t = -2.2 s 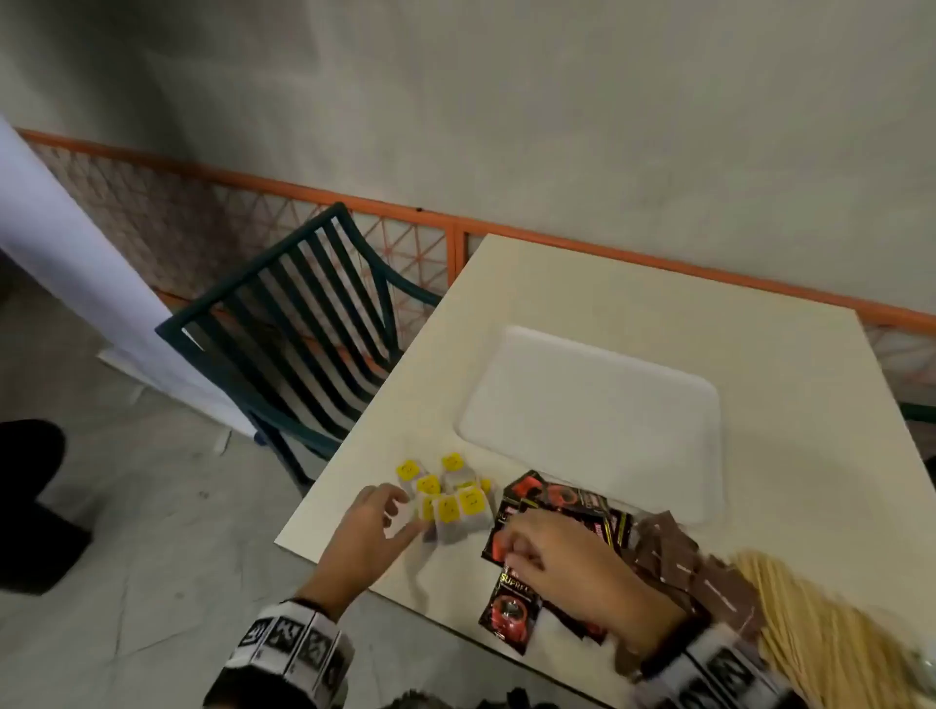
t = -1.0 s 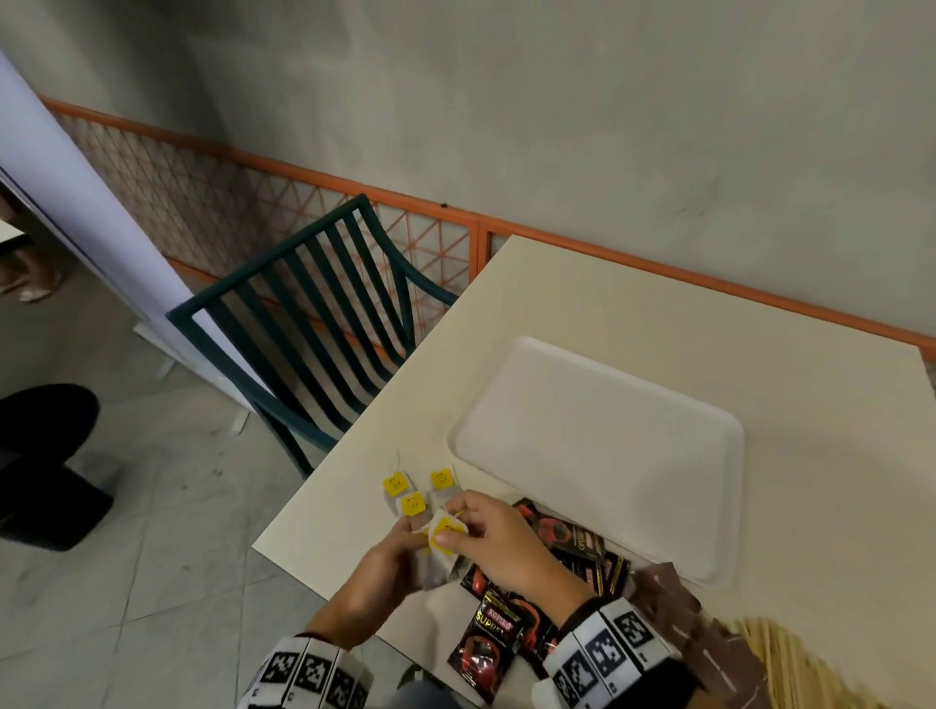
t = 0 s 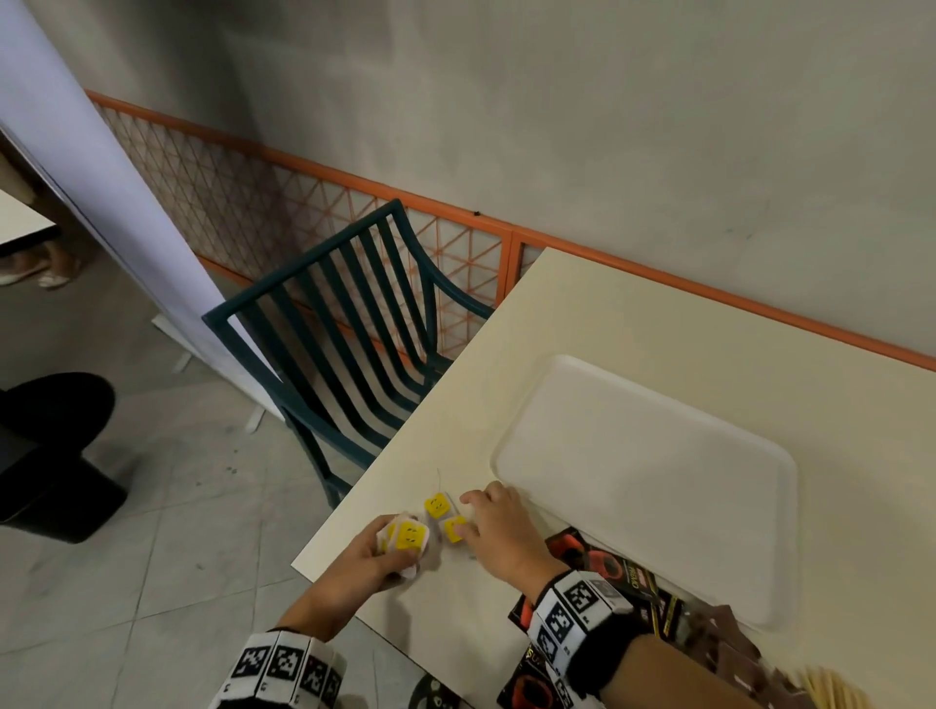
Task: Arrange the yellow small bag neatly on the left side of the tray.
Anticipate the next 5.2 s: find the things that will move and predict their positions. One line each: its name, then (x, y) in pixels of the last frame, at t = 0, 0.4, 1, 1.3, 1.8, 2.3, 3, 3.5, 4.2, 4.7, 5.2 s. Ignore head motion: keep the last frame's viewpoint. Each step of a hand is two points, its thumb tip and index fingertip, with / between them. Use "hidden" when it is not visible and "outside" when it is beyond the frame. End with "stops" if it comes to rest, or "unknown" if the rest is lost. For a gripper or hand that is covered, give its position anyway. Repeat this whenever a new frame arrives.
bunch of yellow-tagged tea bags: (405, 541) (385, 532) (402, 538) (411, 526) (446, 522) (442, 523) (487, 532) (525, 559) (447, 457) (446, 448) (445, 439)
yellow-tagged tea bag: (486, 505) (486, 505) (486, 505) (486, 505) (496, 524) (486, 483) (493, 501) (542, 531) (555, 468) (569, 402) (563, 371)
left hand: (423, 559)/(421, 523) (401, 537)/(400, 527) (421, 529)/(417, 533) (429, 525)/(423, 511) (457, 533)/(449, 508) (461, 516)/(465, 508) (515, 522)/(529, 522) (572, 575)/(555, 539) (476, 468)/(472, 439) (466, 451)/(457, 443) (462, 442)/(451, 433)
right hand: (455, 519)/(463, 494) (459, 533)/(459, 529) (420, 547)/(422, 500) (476, 563)/(478, 504) (502, 530)/(485, 515) (482, 495)/(483, 471) (525, 506)/(505, 500) (553, 541)/(548, 524) (553, 479)/(566, 471) (569, 408)/(584, 403) (567, 379)/(579, 375)

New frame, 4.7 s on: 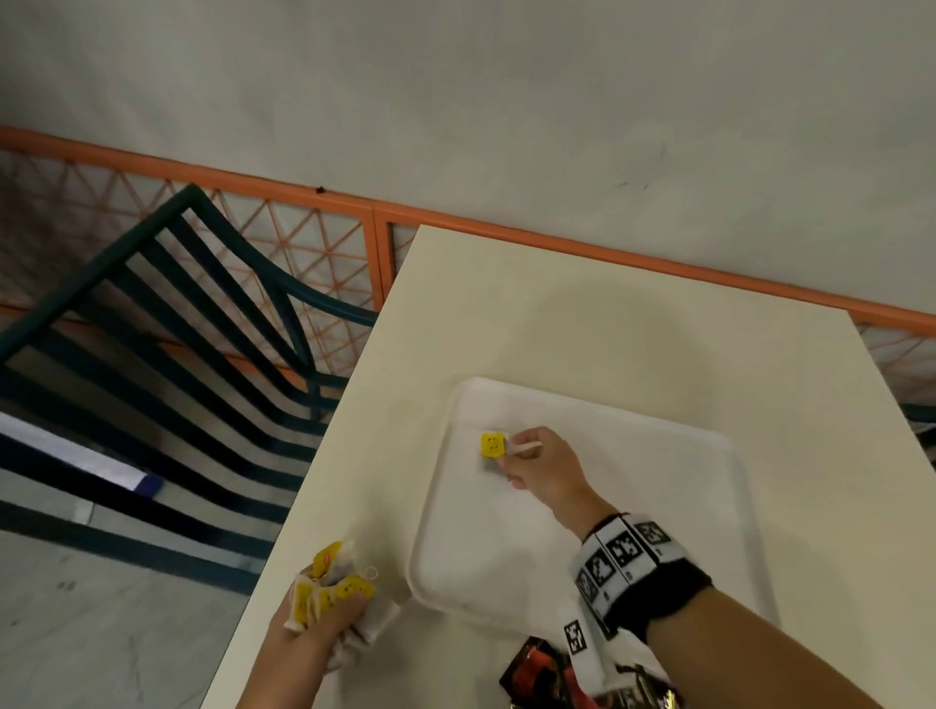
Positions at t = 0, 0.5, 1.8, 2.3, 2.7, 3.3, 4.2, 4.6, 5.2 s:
bunch of yellow-tagged tea bags: (338, 599) (334, 581) (405, 547) (396, 555) (397, 553) (403, 542) (379, 548) (376, 542) (383, 540)
yellow-tagged tea bag: (493, 449) (476, 404) stops
yellow-tagged tea bag: hidden hidden (459, 522) (515, 412) (507, 408) stops
yellow-tagged tea bag: hidden hidden hidden hidden hidden (437, 535) (465, 473) (467, 462) (463, 439)
left hand: (368, 604)/(355, 574) (359, 599)/(343, 549) (448, 541)/(432, 503) (419, 557)/(422, 520) (428, 601)/(427, 521) (440, 558)/(424, 505) (402, 541)/(403, 530) (400, 535)/(399, 519) (407, 532)/(400, 507)
right hand: (495, 458)/(512, 447) (483, 411)/(497, 408) (469, 535)/(467, 532) (516, 417)/(535, 406) (506, 413)/(528, 408) (447, 477)/(458, 494) (480, 477)/(487, 453) (499, 544)/(468, 508) (464, 490)/(454, 454)

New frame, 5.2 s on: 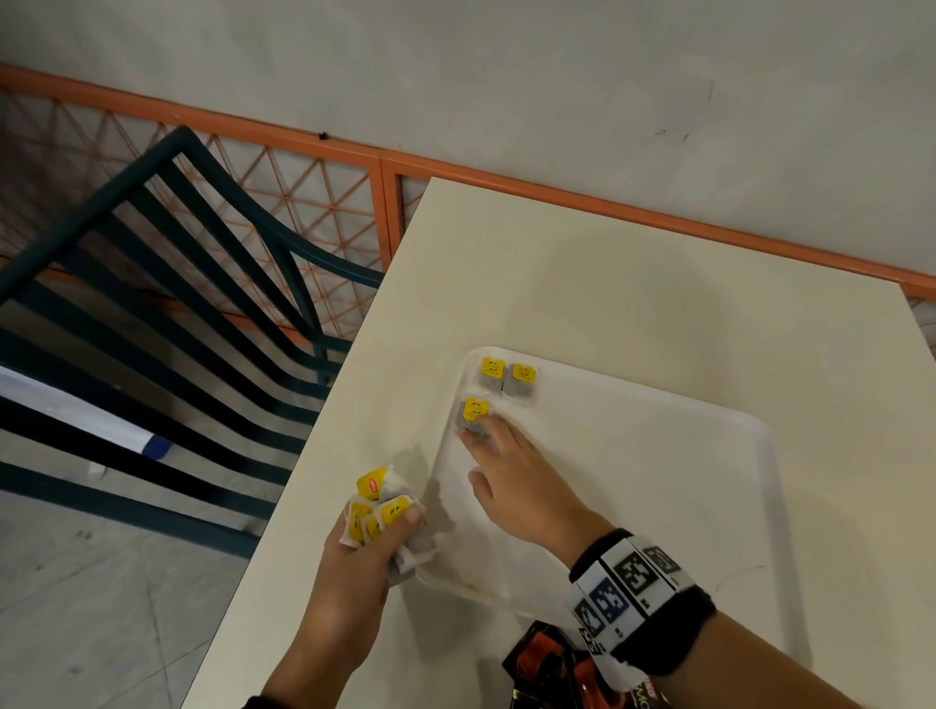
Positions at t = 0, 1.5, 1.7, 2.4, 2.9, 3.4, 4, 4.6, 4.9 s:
bunch of yellow-tagged tea bags: (385, 517) (406, 517) (407, 518) (408, 516) (377, 522) (389, 522) (374, 527) (388, 526) (388, 524)
yellow-tagged tea bag: hidden hidden hidden hidden (454, 479) (433, 509) (464, 478) (461, 461) (462, 463)
left hand: (410, 511)/(403, 484) (425, 519)/(430, 494) (428, 515)/(433, 491) (421, 515)/(432, 497) (399, 509)/(393, 483) (413, 505)/(427, 492) (400, 511)/(403, 497) (414, 525)/(419, 505) (434, 516)/(423, 496)
right hand: (471, 468)/(462, 428) (508, 430)/(521, 437) (509, 428)/(520, 434) (464, 452)/(462, 464) (464, 488)/(472, 487) (439, 516)/(432, 512) (463, 485)/(485, 478) (462, 455)/(487, 457) (434, 504)/(431, 510)

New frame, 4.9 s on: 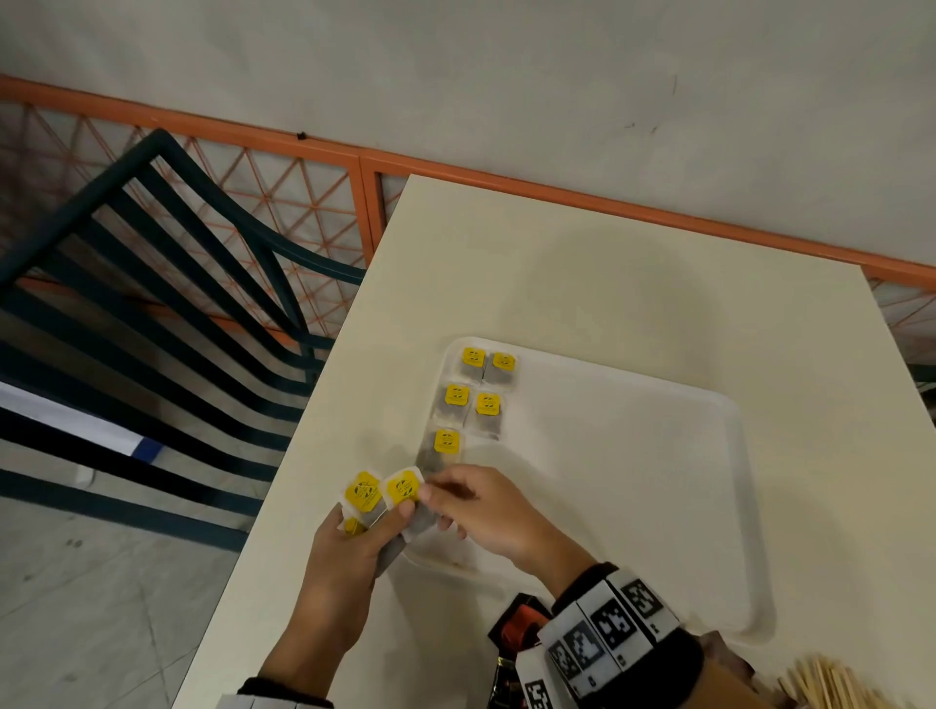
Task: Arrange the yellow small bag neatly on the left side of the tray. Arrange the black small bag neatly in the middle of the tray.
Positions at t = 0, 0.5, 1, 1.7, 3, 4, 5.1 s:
bunch of yellow-tagged tea bags: (374, 506) (381, 510) (386, 512) (374, 541) (382, 549) (439, 533) (439, 541)
yellow-tagged tea bag: (405, 493) (463, 478) (485, 462) stops
yellow-tagged tea bag: hidden hidden hidden (413, 514) (433, 493) stops
yellow-tagged tea bag: hidden hidden hidden hidden (416, 531) (472, 512) (472, 512)
bunch of black coffee sachets: (515, 648) (515, 648) (515, 648) (515, 648) (515, 648) (515, 648) outside
left hand: (417, 496)/(408, 480) (400, 500)/(413, 497) (406, 502)/(411, 492) (407, 513)/(415, 506) (391, 522)/(417, 517) (434, 525)/(433, 515) outside/(530, 630)
right hand: (418, 487)/(417, 493) (473, 474)/(473, 474) (491, 467)/(504, 465) (422, 524)/(427, 518) (423, 548)/(430, 546) (495, 519)/(500, 525) outside/(571, 671)

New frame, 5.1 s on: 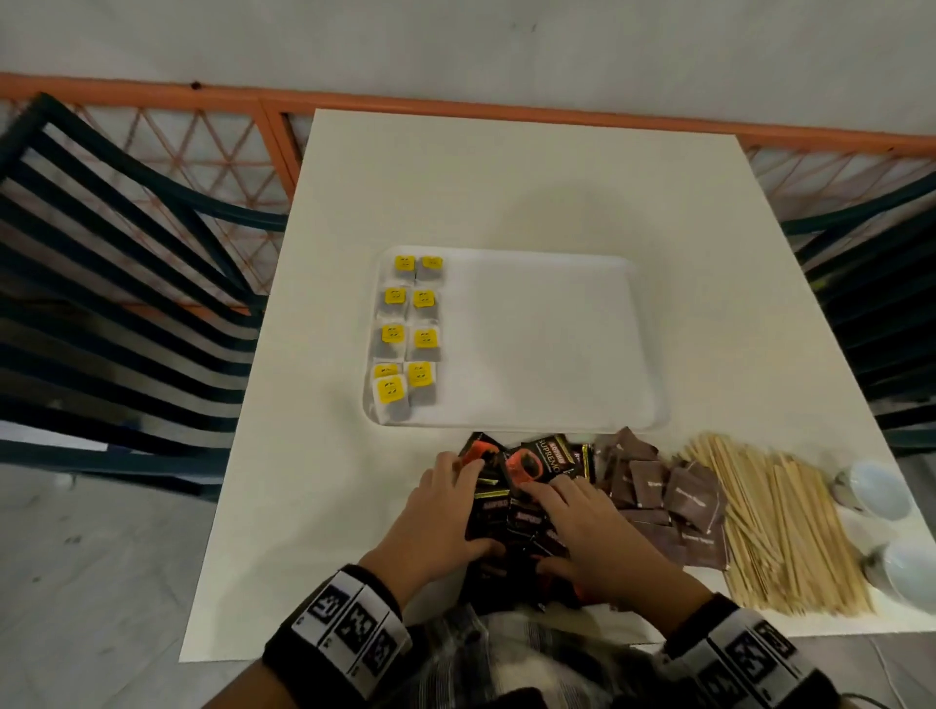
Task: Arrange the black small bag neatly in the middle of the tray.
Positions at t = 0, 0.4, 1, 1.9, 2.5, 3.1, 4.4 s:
bunch of black coffee sachets: (512, 504) (523, 497) (513, 496) (456, 460) (454, 493) (453, 487) (503, 484)
left hand: (504, 542)/(483, 453) (499, 516)/(492, 472) (478, 501)/(485, 477) (433, 408)/(456, 407) (479, 496)/(502, 493) (470, 478)/(482, 468) (490, 500)/(469, 461)
right hand: (527, 556)/(517, 472) (534, 514)/(525, 481) (527, 490)/(513, 457) (458, 466)/(446, 394) (456, 466)/(418, 389) (452, 546)/(441, 396) (550, 530)/(538, 463)

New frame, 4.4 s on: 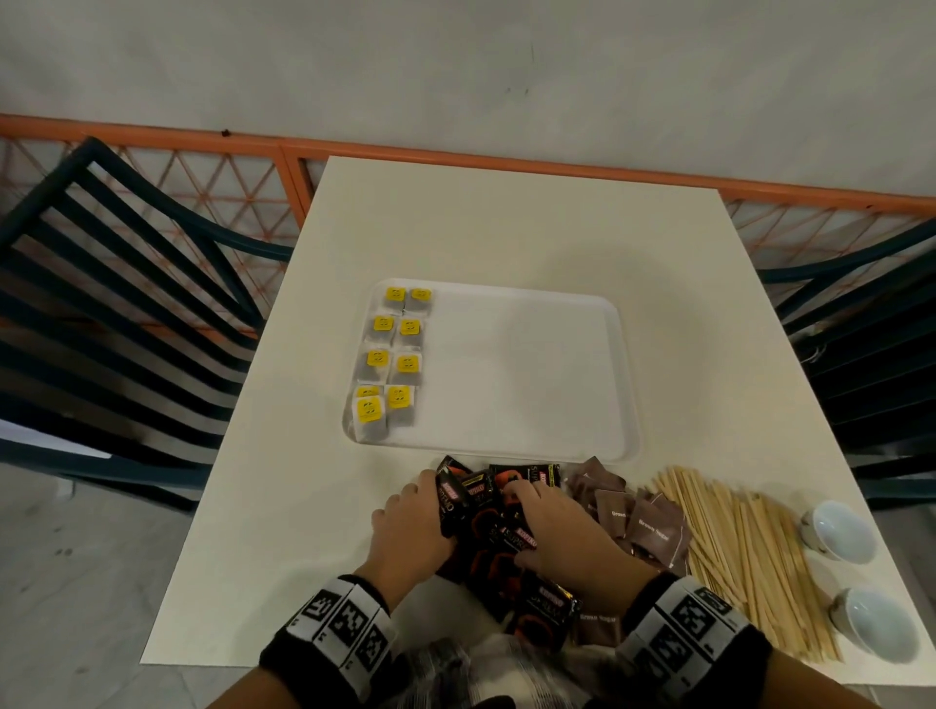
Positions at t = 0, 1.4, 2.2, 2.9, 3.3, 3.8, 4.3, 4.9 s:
bunch of black coffee sachets: (465, 504) (400, 475) (388, 454) (388, 386) (373, 375) (376, 364) (371, 360) (389, 363)
black coffee sachet: hidden hidden (409, 432) (457, 322) (453, 282) (448, 287) (445, 275) (445, 275)
black coffee sachet: hidden hidden hidden (405, 390) (389, 375) (392, 361) (403, 351) (468, 303)
left hand: (455, 522)/(438, 482) (419, 483)/(446, 466) (411, 448)/(433, 435) (407, 394)/(417, 375) (386, 373)/(400, 361) (398, 361)/(404, 351) (395, 345)/(403, 339) (402, 366)/(408, 360)
right hand: (509, 554)/(504, 487) (518, 603)/(489, 490) (431, 460)/(436, 469) (475, 356)/(474, 355) (465, 304)/(468, 304) (464, 302)/(470, 304) (420, 348)/(418, 355) (483, 319)/(482, 315)

